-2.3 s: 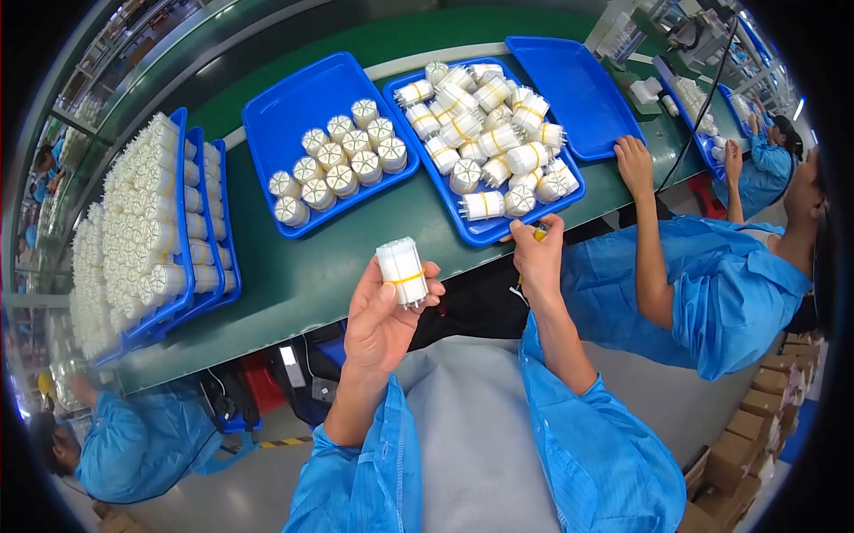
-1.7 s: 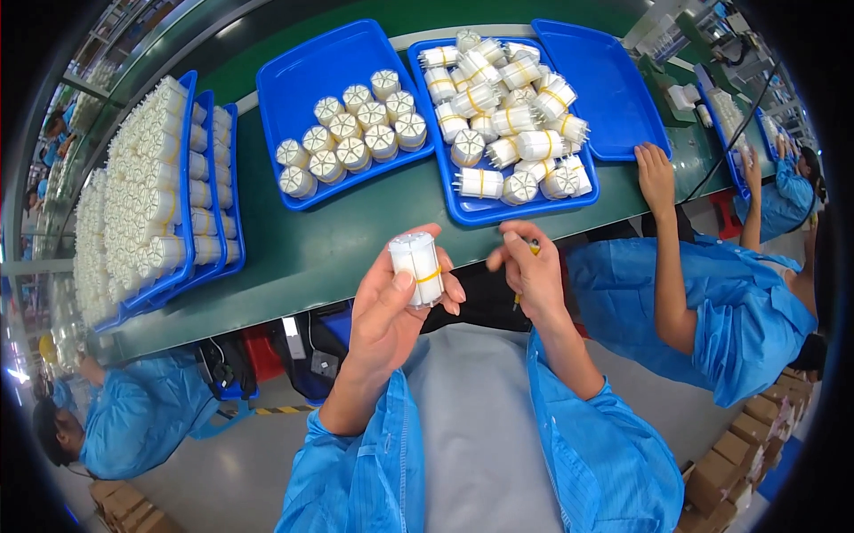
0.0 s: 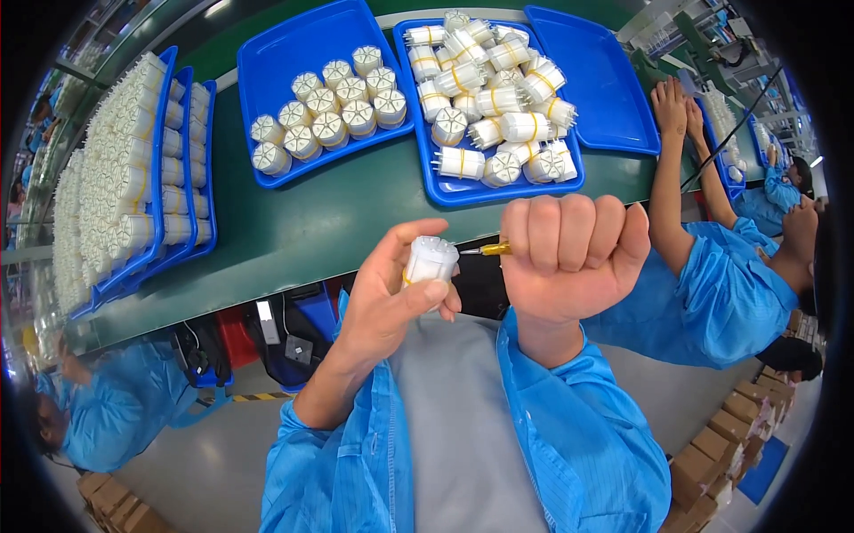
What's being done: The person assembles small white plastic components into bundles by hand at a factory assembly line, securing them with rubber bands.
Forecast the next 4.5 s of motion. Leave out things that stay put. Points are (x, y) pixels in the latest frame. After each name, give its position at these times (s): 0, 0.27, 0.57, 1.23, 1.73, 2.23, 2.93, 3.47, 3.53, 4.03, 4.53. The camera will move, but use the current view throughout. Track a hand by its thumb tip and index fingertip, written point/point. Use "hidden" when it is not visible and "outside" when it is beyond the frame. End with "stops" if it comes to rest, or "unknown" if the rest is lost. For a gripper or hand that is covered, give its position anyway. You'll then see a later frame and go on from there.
yellow-handled pick tool: (491, 249) (466, 275) (456, 293) (444, 259) (464, 264) (495, 266) (457, 267) hidden hidden hidden hidden
white plastic bundle with rubber band: (430, 265) (424, 280) (422, 292) (425, 269) (417, 273) (439, 281) (390, 259) (300, 85) (297, 61) (317, 56) (337, 52)
left hand: (449, 281)/(451, 231) (440, 299)/(445, 242) (437, 314)/(445, 257) (441, 286)/(440, 242) (428, 285)/(438, 238) (451, 293)/(468, 246) (389, 278)/(407, 202) (312, 93)/(301, 68) (304, 65)/(294, 45) (398, 30)/(382, 8) (527, 77)/(511, 51)
right hand: (641, 205)/(595, 263) (633, 241)/(575, 293) (629, 270)/(565, 316) (560, 180)/(542, 248) (616, 216)/(568, 273) (619, 203)/(588, 264) (528, 208)/(519, 253) (464, 214)/(470, 252) (458, 217)/(467, 253) (441, 223)/(456, 251) (440, 222)/(456, 253)

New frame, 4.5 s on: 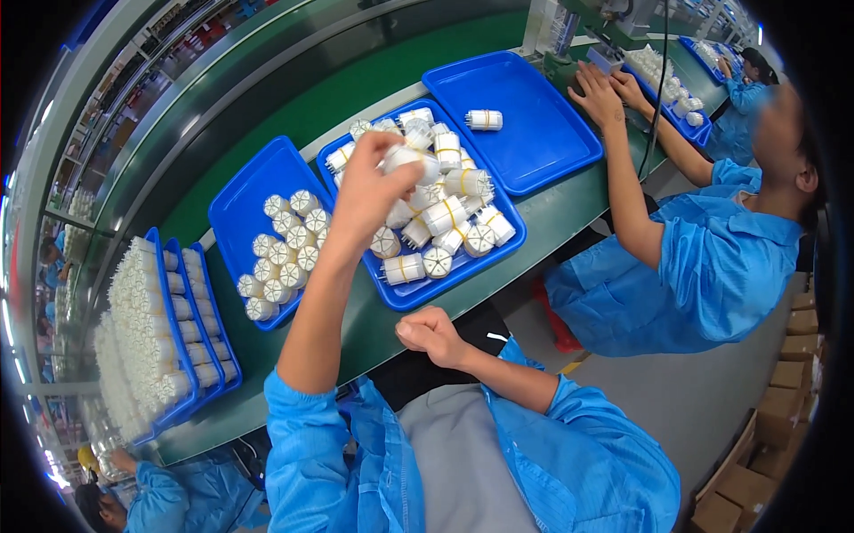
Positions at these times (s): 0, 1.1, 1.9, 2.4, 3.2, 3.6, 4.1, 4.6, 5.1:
white plastic bundle with rubber band: (410, 165) (343, 321) (362, 342) (354, 329) (339, 327) (337, 332) (279, 304) (252, 223) (259, 218)
left hand: (423, 171)/(407, 148) (319, 340)/(354, 288) (382, 353)/(364, 336) (368, 337)/(349, 306) (344, 334)/(341, 301) (326, 341)/(341, 299) (271, 308)/(266, 275) (264, 221)/(252, 213) (272, 219)/(263, 206)

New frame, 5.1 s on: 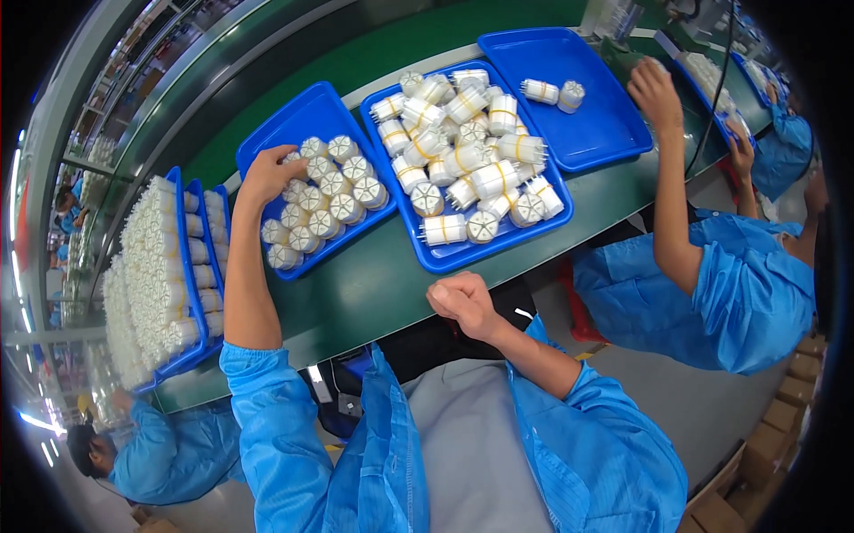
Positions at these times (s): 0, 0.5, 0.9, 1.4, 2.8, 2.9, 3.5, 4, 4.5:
white plastic bundle with rubber band: (494, 179) (504, 177) (477, 169) (417, 230) (425, 309) (424, 306) (403, 274) (397, 269) (402, 280)
left hand: (306, 165)/(298, 151) (490, 188)/(491, 150) (488, 179)/(473, 156) (386, 235)/(423, 207) (430, 311)/(444, 287) (427, 307)/(443, 285) (413, 290)/(401, 242) (397, 280)/(397, 243) (392, 297)/(409, 250)

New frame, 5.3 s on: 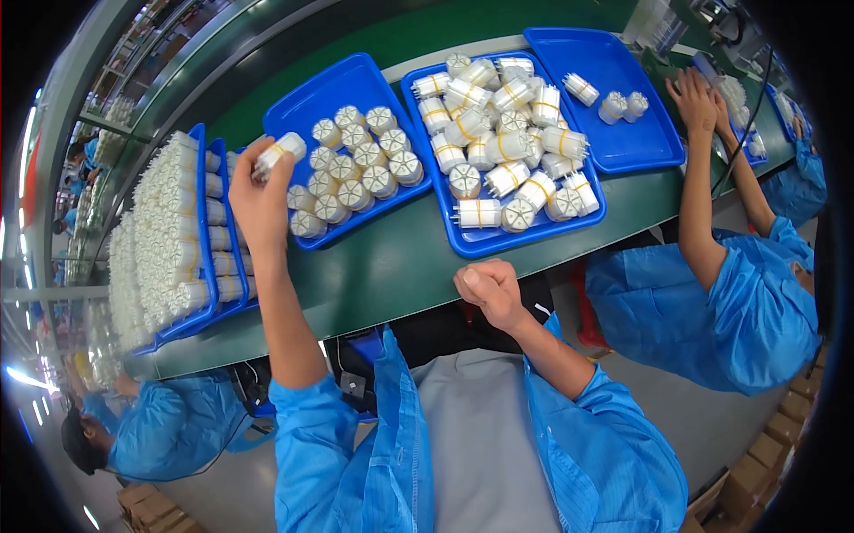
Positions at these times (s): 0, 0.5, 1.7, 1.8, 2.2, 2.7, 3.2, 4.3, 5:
white plastic bundle with rubber band: (279, 156) (297, 152) (307, 150) stops
white plastic bundle with rubber band: (508, 147) (508, 147) (434, 211) (431, 216) (428, 233) (432, 262) (452, 307) (413, 261) (338, 304)
left hand: (291, 158)/(276, 144) (304, 142)/(296, 139) (419, 216)/(448, 193) (419, 224)/(446, 199) (418, 241)/(440, 213) (427, 294)/(443, 227) (464, 324)/(469, 297) (431, 273)/(414, 225) (337, 304)/(363, 255)

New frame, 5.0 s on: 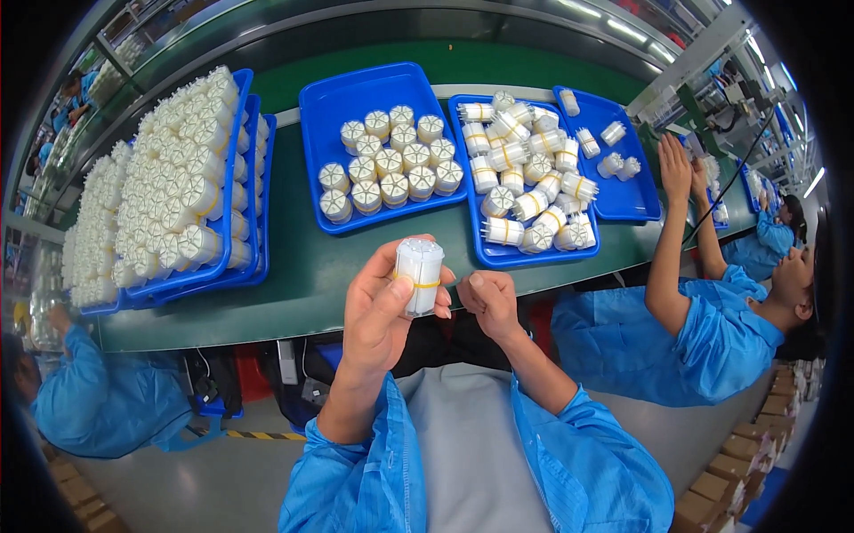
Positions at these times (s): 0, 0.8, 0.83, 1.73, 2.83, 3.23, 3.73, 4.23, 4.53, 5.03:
white plastic bundle with rubber band: (418, 276) (331, 150) stops
white plastic bundle with rubber band: (498, 203) (498, 203) (498, 203) (492, 187) (481, 258) (479, 278) (521, 313) (520, 285) (480, 263) (478, 288)
left hand: (405, 279)/(427, 239) (343, 143)/(325, 138) (346, 145)/(329, 145) (482, 190)/(471, 180) (474, 286)/(476, 223) (473, 316)/(471, 242) (515, 313)/(524, 286) (476, 284)/(511, 260) (465, 284)/(465, 235) (478, 313)/(465, 265)
right hand: (475, 275)/(481, 306) (460, 273)/(471, 301) (460, 273)/(470, 301) (441, 278)/(451, 303) (450, 275)/(443, 298) (448, 279)/(446, 303) (451, 276)/(448, 301) (452, 276)/(446, 299) (470, 270)/(480, 301) (667, 279)/(613, 312)

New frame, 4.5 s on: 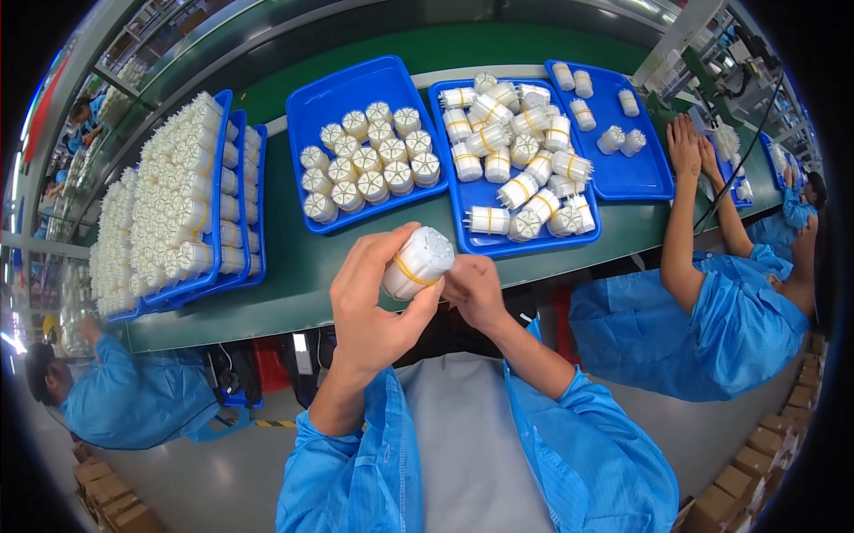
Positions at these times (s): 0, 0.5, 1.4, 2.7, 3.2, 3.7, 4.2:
yellow-handled pick tool: hidden (486, 290) (496, 260) (495, 313) (500, 309) (505, 305) (511, 300)
white plastic bundle with rubber band: (418, 263) (430, 286) (392, 235) (334, 130) stops
white plastic bundle with rubber band: (488, 220) (488, 220) (488, 220) (482, 220) (468, 243) (464, 260) (469, 275)
left hand: (428, 280)/(416, 232) (446, 308)/(433, 260) (414, 253)/(382, 212) (490, 231)/(487, 203) (479, 253)/(477, 218) (450, 274)/(478, 225) (459, 273)/(496, 249)
right hand: (449, 263)/(463, 294) (642, 274)/(579, 312) (610, 223)/(577, 268) (531, 281)/(525, 314) unknown

